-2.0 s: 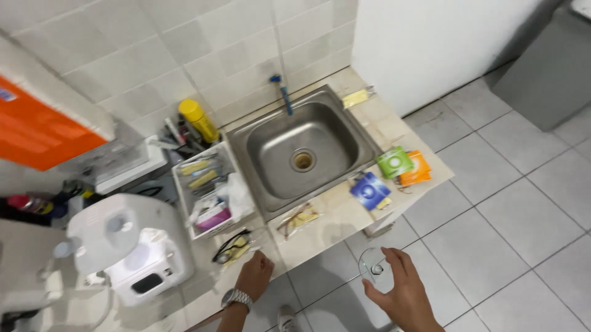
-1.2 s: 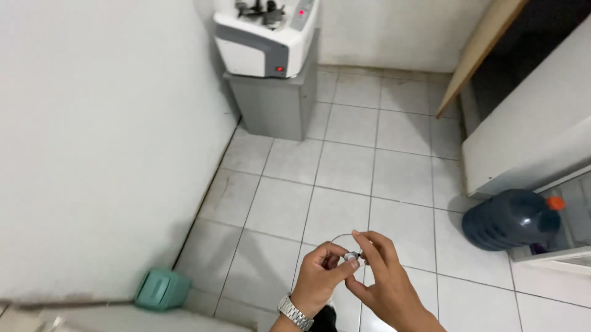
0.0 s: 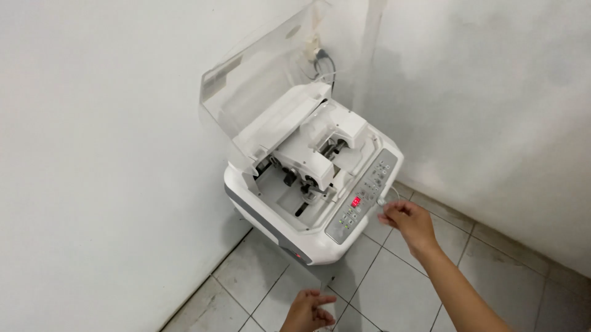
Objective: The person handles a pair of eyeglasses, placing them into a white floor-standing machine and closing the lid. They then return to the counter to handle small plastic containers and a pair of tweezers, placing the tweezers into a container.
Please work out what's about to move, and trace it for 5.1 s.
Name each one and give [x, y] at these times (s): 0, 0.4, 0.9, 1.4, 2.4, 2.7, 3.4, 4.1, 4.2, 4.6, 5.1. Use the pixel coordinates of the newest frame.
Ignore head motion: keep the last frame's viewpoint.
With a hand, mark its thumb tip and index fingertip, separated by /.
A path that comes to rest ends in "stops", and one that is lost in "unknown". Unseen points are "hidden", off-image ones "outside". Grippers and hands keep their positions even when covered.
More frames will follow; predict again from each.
round clear lens blank with block: [387, 199] [339, 155] [336, 158] [336, 160] [335, 154] stops
left hand: [330, 319]/[323, 297] [319, 248]/[327, 243] [329, 236]/[330, 236] [325, 230]/[330, 231] [351, 220]/[356, 229] [298, 269]/[271, 270] [296, 189]/[306, 204] [295, 187]/[303, 195] [297, 186]/[301, 191] [295, 189]/[306, 191] [298, 187]/[301, 189]
right hand: [388, 209]/[386, 209] [342, 155]/[341, 156] [337, 163]/[336, 164] [337, 166]/[333, 159] [362, 215]/[348, 216] [366, 218]/[363, 226] [316, 202]/[322, 202] [313, 201]/[319, 201] [313, 200]/[319, 201] [314, 203]/[321, 203] [320, 204]/[320, 203]

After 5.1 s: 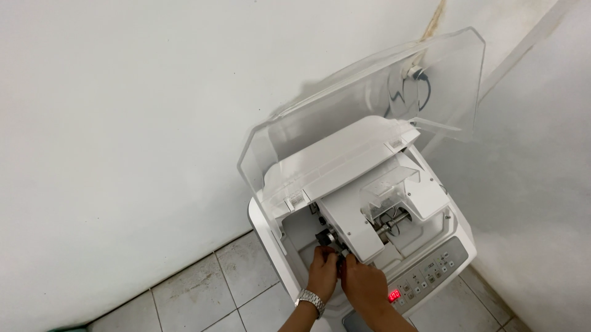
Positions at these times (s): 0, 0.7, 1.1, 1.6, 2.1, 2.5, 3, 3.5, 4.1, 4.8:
small clear template lens: hidden hidden [340, 264] [329, 274] [337, 288] [345, 300] [345, 288] hidden hidden hidden
black clamp knob: [333, 258] [334, 257] [333, 274] [322, 283] [329, 281] [329, 311] hidden hidden hidden hidden
left hand: [333, 253]/[336, 254] [333, 260]/[338, 255] [340, 258]/[339, 261] [320, 260]/[330, 272] [331, 261]/[338, 254] [337, 291]/[351, 290] [337, 281]/[343, 293] [337, 281]/[344, 294] [337, 277]/[347, 286] [339, 291]/[352, 286]
right hand: [350, 272]/[351, 272] [344, 261]/[349, 273] [344, 265]/[344, 271] [346, 264]/[350, 269] [346, 262]/[351, 269] [369, 293]/[364, 279] [352, 289]/[350, 290] [346, 269]/[344, 273] [346, 268]/[353, 277] [340, 307]/[344, 311]

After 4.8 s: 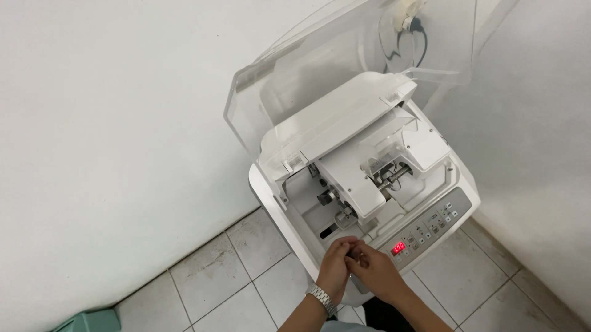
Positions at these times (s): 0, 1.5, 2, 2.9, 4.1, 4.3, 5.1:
left hand: [344, 244]/[357, 239] [335, 217]/[333, 217] [337, 216]/[335, 217] [323, 217]/[334, 216] [319, 212]/[334, 218] [335, 208]/[344, 231] [338, 208]/[344, 223]
right hand: [347, 260]/[351, 263] [437, 265]/[449, 268] [429, 266]/[438, 271] [433, 267]/[437, 275] [439, 236]/[441, 248] [434, 229]/[443, 247] [430, 228]/[440, 244]

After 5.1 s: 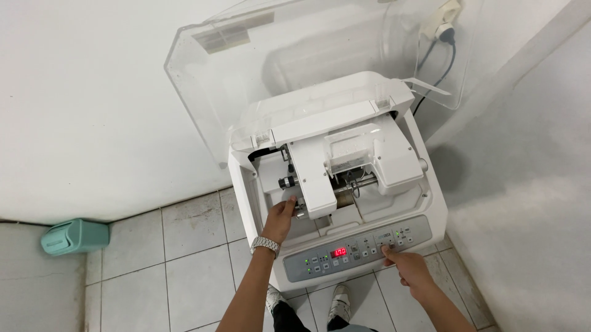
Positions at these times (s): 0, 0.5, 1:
large transparent machine lid: [319, 66] [319, 66] [337, 54]
left hand: [294, 196]/[298, 213] [293, 139]/[288, 164] outside/[274, 11]
right hand: [383, 246]/[387, 265] [389, 183]/[391, 167] [390, 216]/[392, 191]

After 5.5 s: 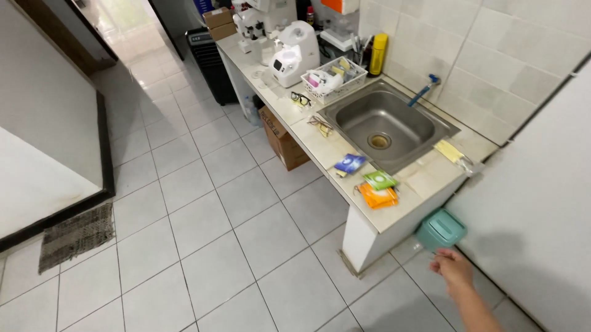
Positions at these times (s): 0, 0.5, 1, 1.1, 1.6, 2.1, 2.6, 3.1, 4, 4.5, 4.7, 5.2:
small clear template lens: [434, 259] [409, 208] hidden hidden hidden hidden hidden hidden hidden hidden hidden hidden
blue lens packet: [350, 164] [350, 164] [353, 174] [357, 172] [311, 100] [344, 155] [336, 124] stops
clear bag with yellow label: [341, 172] [341, 172] [332, 159] [331, 156] [324, 144] [328, 137] [317, 151] [310, 142] [298, 140] [300, 128] [301, 123] [305, 117]
thin dark-framed round eyeglasses: hidden hidden hidden hidden hidden [320, 117] [316, 131] [311, 128] [300, 122] [298, 114] stops
right hand: [437, 256]/[436, 252] [413, 204]/[416, 208] [360, 196]/[377, 206] [363, 196]/[378, 206] [317, 134]/[327, 137] [352, 178]/[363, 175] [322, 142]/[317, 147] [309, 122]/[310, 124] [311, 127]/[312, 130] [309, 114]/[316, 125] [312, 107]/[322, 116] [315, 103]/[314, 110]

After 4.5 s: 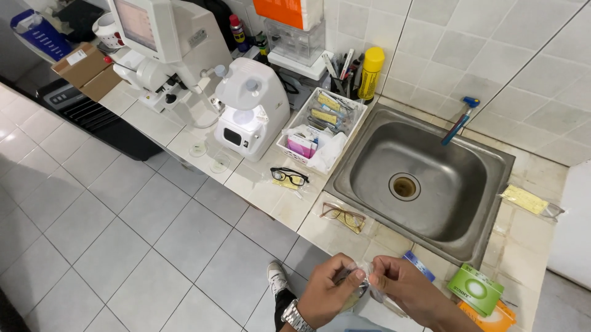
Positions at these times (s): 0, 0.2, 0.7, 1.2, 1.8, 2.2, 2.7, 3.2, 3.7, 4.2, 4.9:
clear bag with yellow label: [356, 291] [365, 297] [370, 291] [387, 296] [379, 269] [354, 246] [371, 219] [416, 256] [424, 247] stops
thin dark-framed round eyeglasses: [351, 280] [367, 297] [366, 297] [377, 298] [390, 262] [406, 220] [438, 262] outside [414, 307] [373, 273] [383, 290]
left hand: [363, 271]/[355, 278] [365, 275]/[361, 287] [360, 271]/[362, 285] [386, 271]/[382, 285] [395, 270]/[384, 259] [368, 251]/[355, 230] [372, 230]/[370, 227] [400, 267]/[401, 277] [431, 314]/[419, 301] [385, 261]/[370, 260] [393, 282]/[382, 283]
right hand: [369, 274]/[384, 283] [378, 269]/[400, 279] [388, 270]/[388, 281] [407, 290]/[407, 296] [393, 271]/[385, 272] [441, 220]/[440, 218] [465, 247]/[457, 240] [489, 324]/[479, 318] [425, 296]/[420, 288] [410, 305]/[399, 309] [421, 267]/[417, 263]

